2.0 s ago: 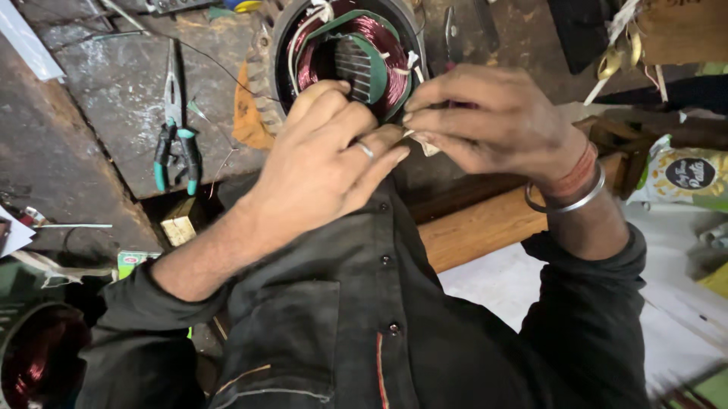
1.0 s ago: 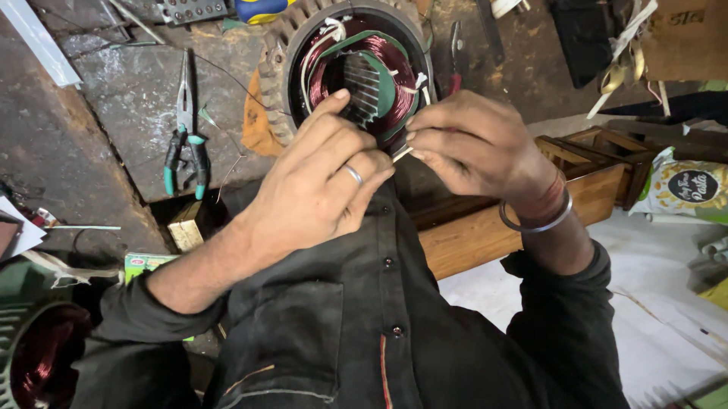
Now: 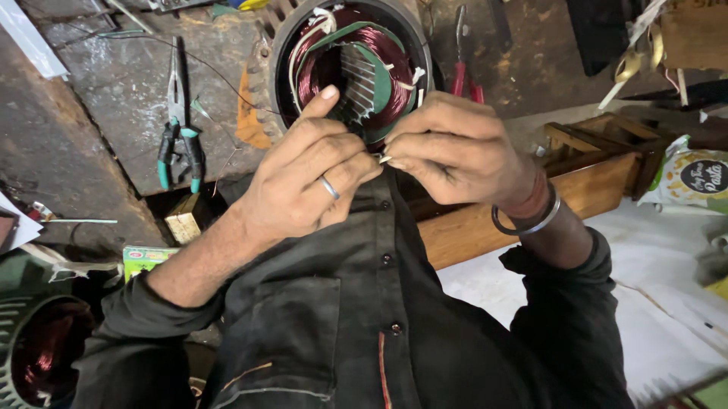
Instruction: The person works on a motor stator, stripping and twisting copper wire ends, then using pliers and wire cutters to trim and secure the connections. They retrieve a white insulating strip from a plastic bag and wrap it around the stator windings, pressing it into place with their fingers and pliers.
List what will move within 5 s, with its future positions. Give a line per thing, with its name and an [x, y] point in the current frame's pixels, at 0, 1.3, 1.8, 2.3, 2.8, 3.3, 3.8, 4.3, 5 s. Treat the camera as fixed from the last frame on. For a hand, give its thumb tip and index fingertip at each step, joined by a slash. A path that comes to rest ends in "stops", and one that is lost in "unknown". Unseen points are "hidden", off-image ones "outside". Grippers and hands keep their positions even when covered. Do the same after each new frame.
white sleeved stator lead wire: [384, 159] [398, 151] [400, 147] [404, 144] [411, 141] [397, 148] [396, 150] [371, 72] [378, 89]
left hand: [370, 166]/[367, 160] [377, 174]/[378, 154] [364, 181]/[375, 151] [385, 166]/[379, 141] [399, 150]/[383, 148] [372, 171]/[372, 149] [376, 170]/[367, 137] [330, 112]/[299, 74] [353, 115]/[347, 93]
right hand: [390, 159]/[392, 150] [412, 145]/[422, 134] [412, 140]/[422, 129] [410, 138]/[423, 127] [407, 137]/[423, 129] [418, 132]/[421, 127] [418, 134]/[425, 113] [430, 59]/[434, 43] [431, 62]/[428, 60]

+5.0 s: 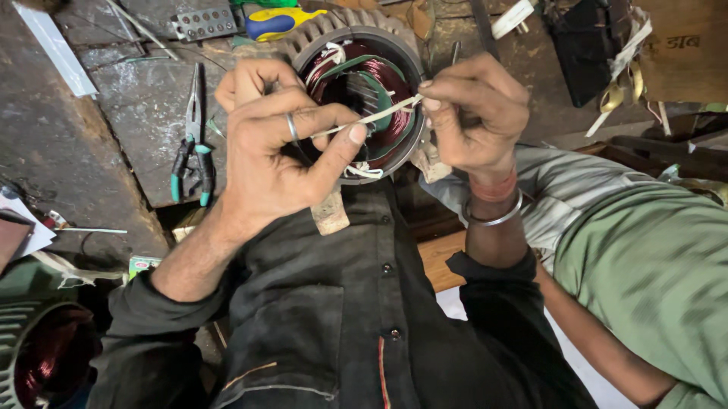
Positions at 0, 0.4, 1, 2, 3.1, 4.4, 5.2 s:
white sleeved stator lead wire: [381, 114] [379, 113] [383, 113] [390, 120] [410, 150] [407, 144] [404, 142]
left hand: [358, 136]/[353, 116] [368, 137]/[360, 104] [364, 135]/[361, 112] [403, 127]/[401, 108] [352, 189]/[372, 163] [353, 173]/[355, 134] [327, 166]/[349, 138]
right hand: [429, 91]/[427, 89] [423, 100]/[429, 80] [424, 99]/[433, 94] [428, 113]/[451, 77] [424, 149]/[421, 125] [430, 131]/[436, 104] [423, 133]/[433, 105]

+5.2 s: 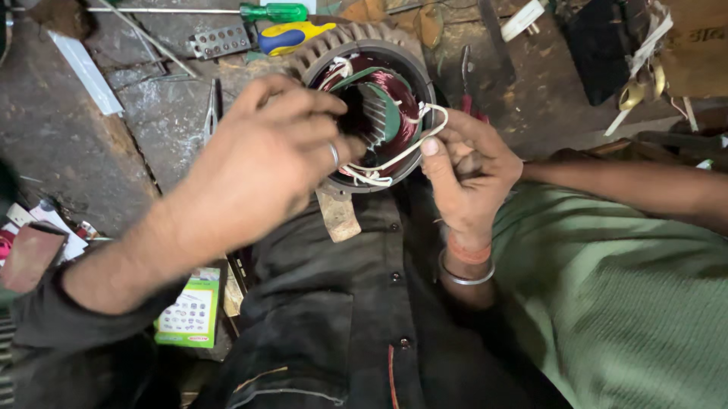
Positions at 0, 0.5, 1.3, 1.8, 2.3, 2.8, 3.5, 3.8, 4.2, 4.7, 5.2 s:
white sleeved stator lead wire: [412, 149] [414, 148] [423, 135] [433, 122] [430, 120] [425, 120] [419, 131] [421, 124] [416, 130] [412, 135] [413, 140]
left hand: [336, 175]/[356, 147] [344, 227]/[354, 169] [398, 135]/[381, 132] [419, 109]/[387, 125] [407, 117]/[392, 117] [412, 106]/[389, 108] [396, 169]/[405, 146] [394, 174]/[408, 155] [392, 174]/[408, 153] [390, 179]/[405, 151] [393, 179]/[398, 157]
right hand: [430, 139]/[440, 112] [430, 137]/[439, 111] [427, 136]/[438, 109] [427, 134]/[436, 108] [424, 134]/[439, 97] [427, 134]/[434, 98] [426, 134]/[434, 98] [426, 137]/[431, 100] [426, 137]/[422, 99] [417, 134]/[409, 92] [439, 120]/[435, 93]

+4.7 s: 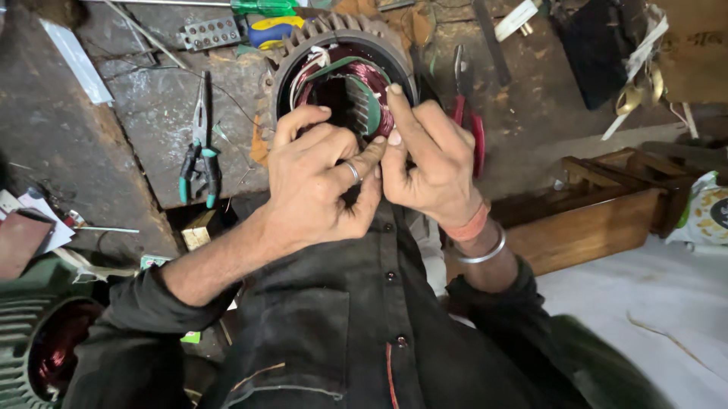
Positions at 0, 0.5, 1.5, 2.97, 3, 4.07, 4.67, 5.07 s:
white sleeved stator lead wire: [392, 130] [393, 134] [384, 148] [384, 148] [384, 148] hidden hidden hidden
black smartphone: [594, 57] [594, 57] [594, 57] [594, 57] [601, 39] [562, 234] [623, 272] [660, 289]
left hand: [372, 175]/[386, 146] [374, 175]/[379, 152] [317, 164]/[286, 112] [499, 299]/[490, 264] [522, 286]/[515, 252] [634, 211]/[609, 203] [617, 271]/[600, 261] [642, 253]/[631, 248]
right hand: [400, 131]/[391, 86] [423, 116]/[418, 88] [477, 110]/[467, 89] [556, 69]/[599, 38] [558, 72]/[607, 35] [565, 229]/[553, 223] [629, 245]/[608, 238] [657, 275]/[635, 263]

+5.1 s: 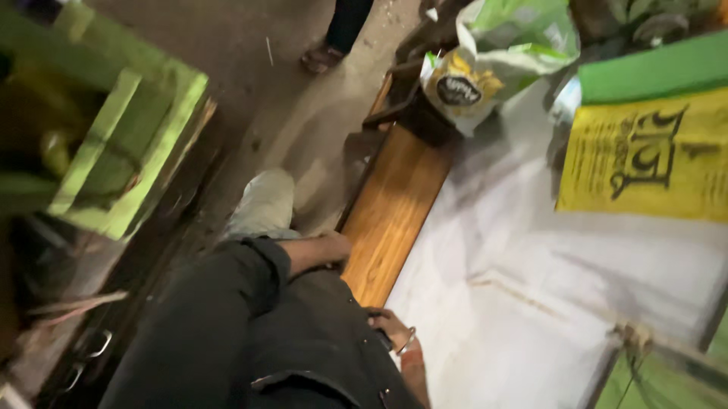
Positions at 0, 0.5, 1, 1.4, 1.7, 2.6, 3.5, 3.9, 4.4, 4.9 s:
black smartphone: [377, 315] [394, 128] outside outside hidden hidden hidden hidden hidden hidden
left hand: [344, 286]/[346, 276] [388, 119]/[392, 107] outside outside outside outside outside outside outside outside
right hand: [358, 310]/[344, 304] [367, 117]/[373, 126] outside outside outside outside outside outside outside outside

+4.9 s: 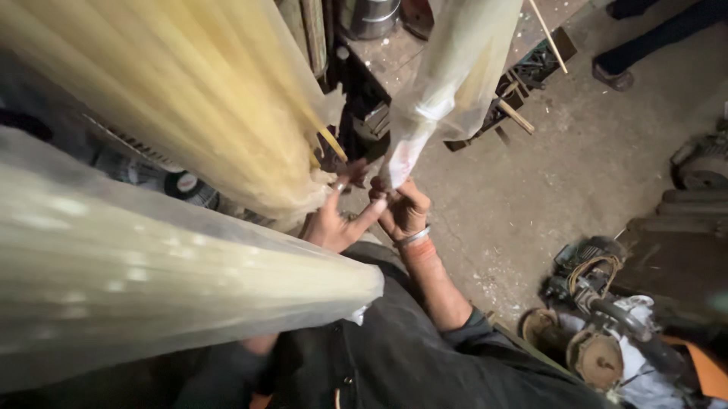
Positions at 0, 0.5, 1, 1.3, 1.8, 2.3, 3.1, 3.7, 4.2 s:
narrow plastic sleeve bag with red print: [438, 80] [410, 84] [414, 102] [420, 133] [401, 173] [401, 173] [401, 173] [401, 173] hidden
wide clear bag of white sleeves: [159, 267] [159, 267] [159, 267] [159, 267] [291, 238] [305, 252] [323, 217] [306, 229] [266, 252]
thin white insulating sleeve: hidden hidden [441, 224] [499, 274] [468, 285] [410, 306] [408, 300] [431, 298] hidden
thicker white insulating sleeve: hidden hidden hidden hidden hidden hidden hidden [397, 233] [447, 275]
left hand: [384, 203]/[366, 164] [408, 163]/[399, 152] [414, 155]/[414, 154] [415, 149]/[412, 144] [340, 210]/[347, 189] [348, 289]/[334, 266] [365, 265]/[351, 244] [367, 261]/[356, 244] [292, 285]/[301, 230]
right hand: [403, 180]/[391, 158] [397, 167]/[410, 154] [484, 258]/[479, 250] [583, 347]/[580, 347] [570, 277]/[565, 266] [377, 266]/[373, 281] [390, 229]/[380, 229] [401, 221]/[399, 229] [652, 356]/[659, 366]

